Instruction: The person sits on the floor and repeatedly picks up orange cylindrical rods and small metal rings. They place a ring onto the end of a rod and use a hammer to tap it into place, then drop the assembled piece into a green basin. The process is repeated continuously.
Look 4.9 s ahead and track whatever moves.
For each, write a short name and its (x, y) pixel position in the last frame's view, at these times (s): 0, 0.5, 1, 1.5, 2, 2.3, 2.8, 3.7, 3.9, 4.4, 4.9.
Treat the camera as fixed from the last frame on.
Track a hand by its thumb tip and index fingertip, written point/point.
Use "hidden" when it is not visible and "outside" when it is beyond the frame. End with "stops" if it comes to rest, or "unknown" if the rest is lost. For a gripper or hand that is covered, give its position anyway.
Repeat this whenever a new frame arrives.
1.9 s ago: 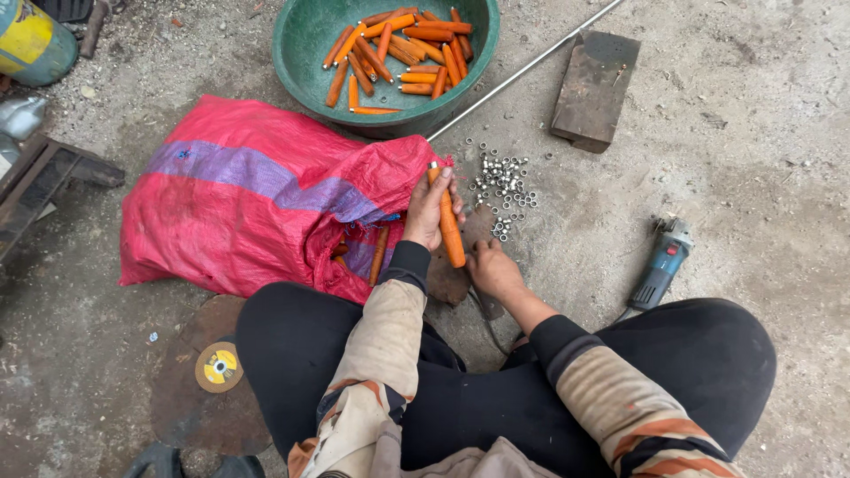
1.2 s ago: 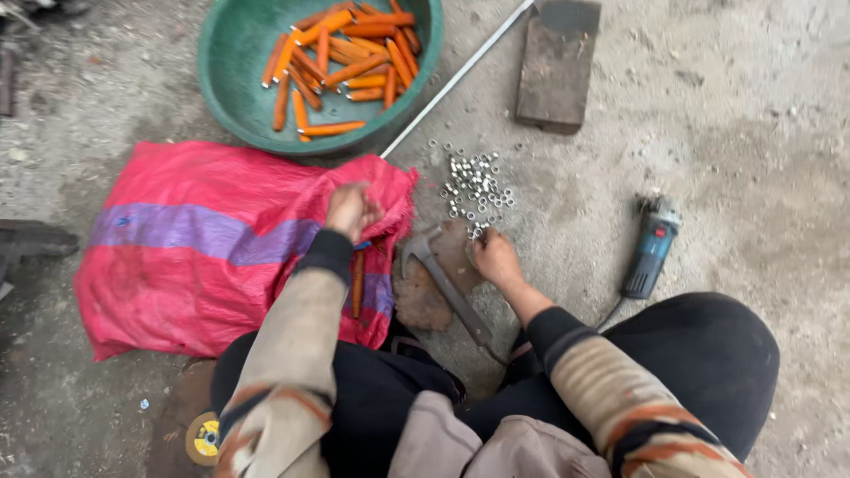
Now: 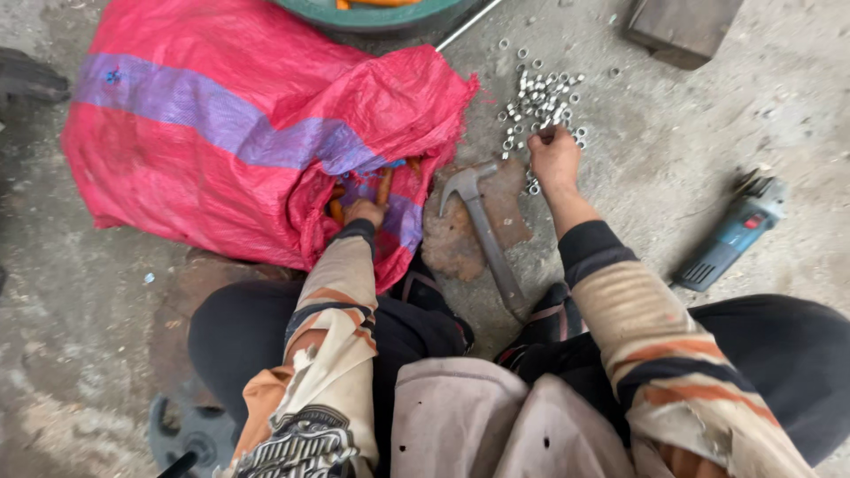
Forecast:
claw hammer: (486, 236) (486, 236) (486, 236) (486, 236) (486, 236) (486, 236) (486, 236) (492, 198) (550, 194) (499, 221) (500, 217)
pink woven sack with purple stripe: (259, 133) (259, 133) (235, 142) (194, 188) stops
dark orange rod: hidden hidden (362, 154) (476, 235) (492, 259) (485, 263) (488, 269) (430, 174) (437, 154) hidden hidden
small metal ring: hidden hidden hidden (380, 215) (458, 228) (447, 232) (451, 236) (420, 144) (433, 142) hidden hidden
left hand: (392, 205)/(367, 207) (424, 133)/(417, 128) (360, 126)/(356, 143) (389, 204)/(403, 193) (460, 236)/(475, 210) (449, 237)/(461, 219) (457, 243)/(468, 223) (456, 163)/(444, 153) (471, 148)/(457, 153) (491, 164)/(485, 138) (484, 162)/(484, 134)
right hand: (533, 137)/(542, 136) (536, 140)/(547, 139) (462, 171)/(462, 141) (465, 266)/(475, 233) (481, 286)/(496, 241) (476, 293)/(491, 252) (477, 300)/(489, 258) (486, 214)/(504, 202) (532, 189)/(544, 199) (500, 254)/(535, 242) (496, 249)/(530, 241)

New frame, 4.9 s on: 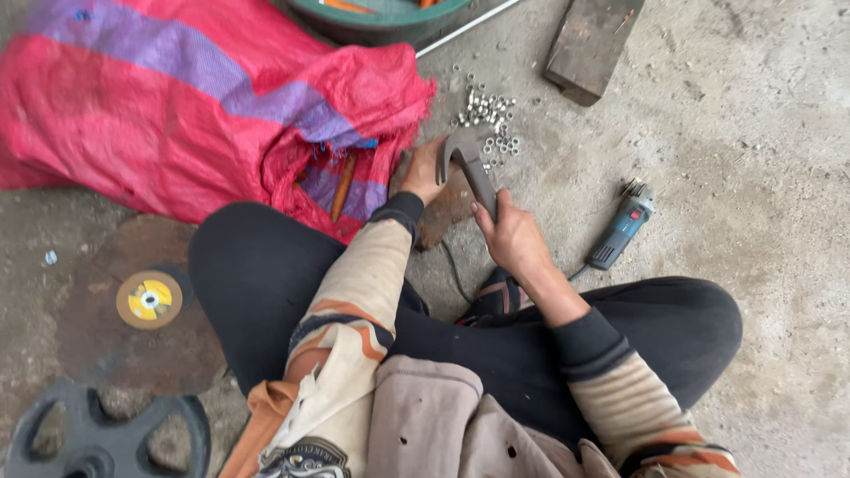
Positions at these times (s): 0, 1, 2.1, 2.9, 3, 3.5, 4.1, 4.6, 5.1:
claw hammer: (477, 177) (477, 177) (547, 176) (499, 169) (503, 157) (481, 161) (508, 184) (487, 207) (613, 251)
dark orange rod: hidden hidden (464, 136) (454, 148) (453, 149) (449, 154) (435, 152) (464, 172) (420, 159)
small metal ring: hidden hidden (469, 74) hidden hidden hidden (437, 106) (470, 108) (449, 145)
left hand: (457, 158)/(460, 135) (466, 159)/(458, 143) (463, 106)/(476, 104) (474, 161)/(470, 149) (474, 159)/(468, 149) (466, 153)/(460, 148) (452, 133)/(430, 123) (470, 139)/(480, 134) (436, 178)/(419, 157)
right hand: (472, 201)/(497, 201) (472, 206)/(499, 203) (527, 179)/(535, 198) (490, 197)/(508, 202) (495, 196)/(515, 198) (474, 198)/(502, 199) (493, 184)/(503, 203) (468, 197)/(480, 207) (600, 236)/(569, 248)

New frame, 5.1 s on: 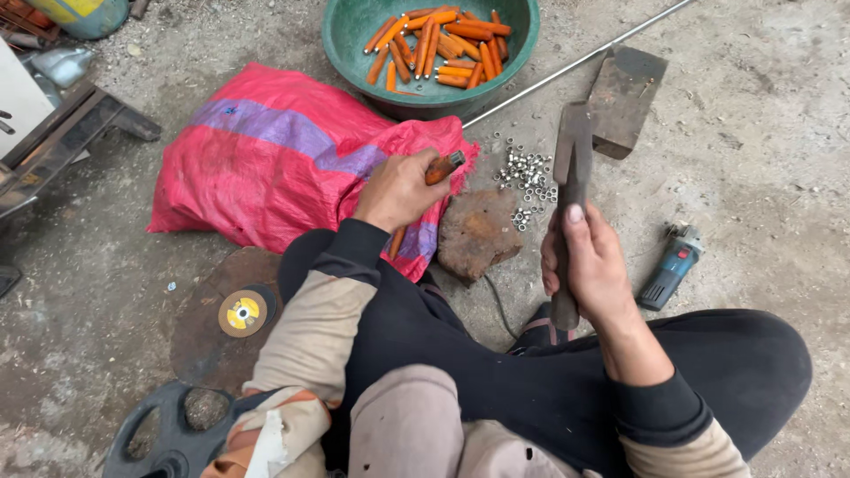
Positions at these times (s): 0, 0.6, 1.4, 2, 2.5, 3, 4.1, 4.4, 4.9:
claw hammer: (571, 206) (542, 254) (537, 239) (477, 255) (479, 254) (477, 260) (483, 257) (487, 264) (487, 264)
pink woven sack with purple stripe: (303, 166) (303, 166) (303, 166) (303, 166) (303, 166) (307, 226) (333, 191) (349, 182) (349, 182)
dark orange rod: (436, 171) (468, 171) (430, 183) (442, 219) (459, 93) hidden hidden hidden hidden
orange rod: hidden hidden hidden hidden hidden hidden hidden (373, 242) (369, 197)
small metal ring: (457, 159) (492, 165) (467, 144) (438, 184) hidden hidden hidden hidden hidden
left hand: (448, 185)/(435, 170) (478, 191)/(464, 161) (480, 183)/(463, 176) (453, 185)/(455, 194) (438, 94)/(439, 102) (349, 231)/(341, 237) (356, 221)/(350, 223) (379, 245)/(368, 237) (382, 180)/(381, 186)
right hand: (571, 206)/(552, 224) (537, 243)/(531, 265) (531, 235)/(524, 253) (474, 282)/(490, 273) (484, 282)/(500, 270) (483, 284)/(496, 275) (484, 280)/(500, 271) (508, 245)/(514, 245) (517, 224)/(526, 216)

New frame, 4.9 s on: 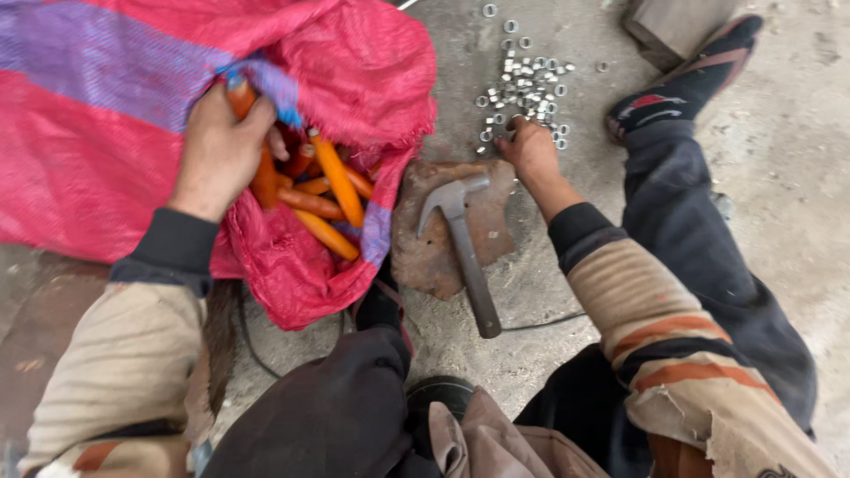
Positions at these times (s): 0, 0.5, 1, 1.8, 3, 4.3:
orange rod: (252, 139) (419, 227) (477, 251) (473, 266) (414, 185) (467, 228)
small metal ring: hidden hidden (534, 251) (509, 267) hidden hidden
left hand: (276, 102)/(276, 110) (447, 237)/(434, 221) (487, 276)/(490, 221) (490, 287)/(480, 256) (437, 190)/(416, 179) (471, 251)/(457, 217)
right hand: (500, 141)/(513, 129) (528, 135)/(532, 128) (531, 262)/(535, 235) (510, 278)/(511, 254) (511, 138)/(511, 121) (512, 235)/(508, 208)

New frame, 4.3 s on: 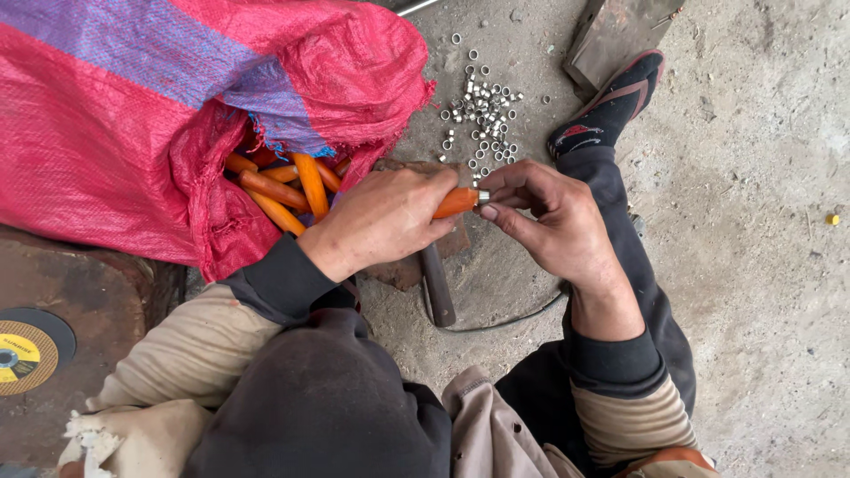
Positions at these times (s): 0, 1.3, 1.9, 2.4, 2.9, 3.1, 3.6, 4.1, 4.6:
claw hammer: (433, 266) (523, 231) (512, 219) (534, 230) (561, 233) (500, 222) (550, 240) (612, 235) (573, 235)
orange rod: (449, 204) (427, 176) (454, 182) (467, 180) (470, 179) (473, 174) (480, 159) (473, 174) (467, 171)
small metal ring: (483, 197) (432, 172) (459, 177) (478, 180) (482, 179) (485, 171) (494, 148) (484, 173) (477, 170)
left hand: (451, 225)/(440, 194) (461, 183)/(432, 189) (481, 198)/(481, 183) (486, 193)/(474, 183) (491, 194)/(478, 186) (480, 206)/(487, 181) (501, 179)/(493, 161) (501, 185)/(474, 184) (489, 187)/(479, 178)
right hand: (490, 212)/(488, 187) (511, 220)/(517, 232) (506, 255)/(528, 246) (523, 266)/(545, 260) (537, 257)/(558, 255) (488, 247)/(519, 247) (544, 225)/(543, 248) (579, 254)/(588, 254) (543, 251)/(564, 256)

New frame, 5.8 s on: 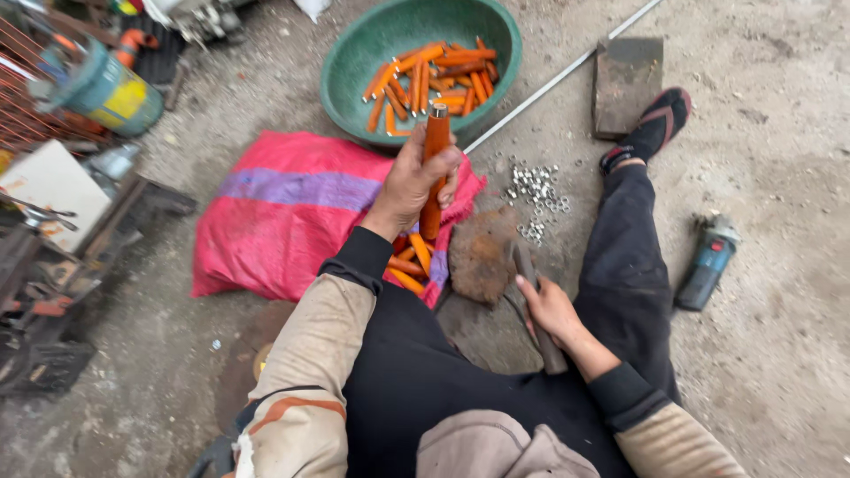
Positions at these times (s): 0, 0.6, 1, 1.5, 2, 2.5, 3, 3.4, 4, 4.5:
claw hammer: (538, 305) (546, 195) (510, 234) (523, 260) (535, 268) (539, 254) stops
orange rod: (434, 170) (464, 216) (471, 229) (455, 249) (431, 67) stops
orange rod: hidden hidden hidden hidden hidden hidden (427, 230) (458, 206) (445, 181) (465, 226)
small metal ring: (440, 110) (478, 195) (478, 209) hidden hidden hidden hidden hidden hidden hidden
small metal ring: hidden hidden hidden hidden hidden hidden hidden hidden (501, 162) (491, 212)
left hand: (455, 145)/(454, 140) (464, 219)/(460, 208) (471, 226)/(462, 212) (466, 221)/(467, 226) (455, 162)/(453, 169) (418, 247)/(410, 245) (431, 232)/(421, 231) (456, 190)/(454, 184) (465, 185)/(445, 175) (476, 238)/(466, 220)
right hand: (518, 278)/(525, 292) (570, 220)/(554, 231) (523, 231)/(516, 250) (515, 282)/(535, 263) (525, 280)/(543, 280) (567, 220)/(572, 221) (560, 205)/(568, 203) (573, 197)/(574, 194) (506, 166)/(505, 154) (494, 226)/(494, 206)

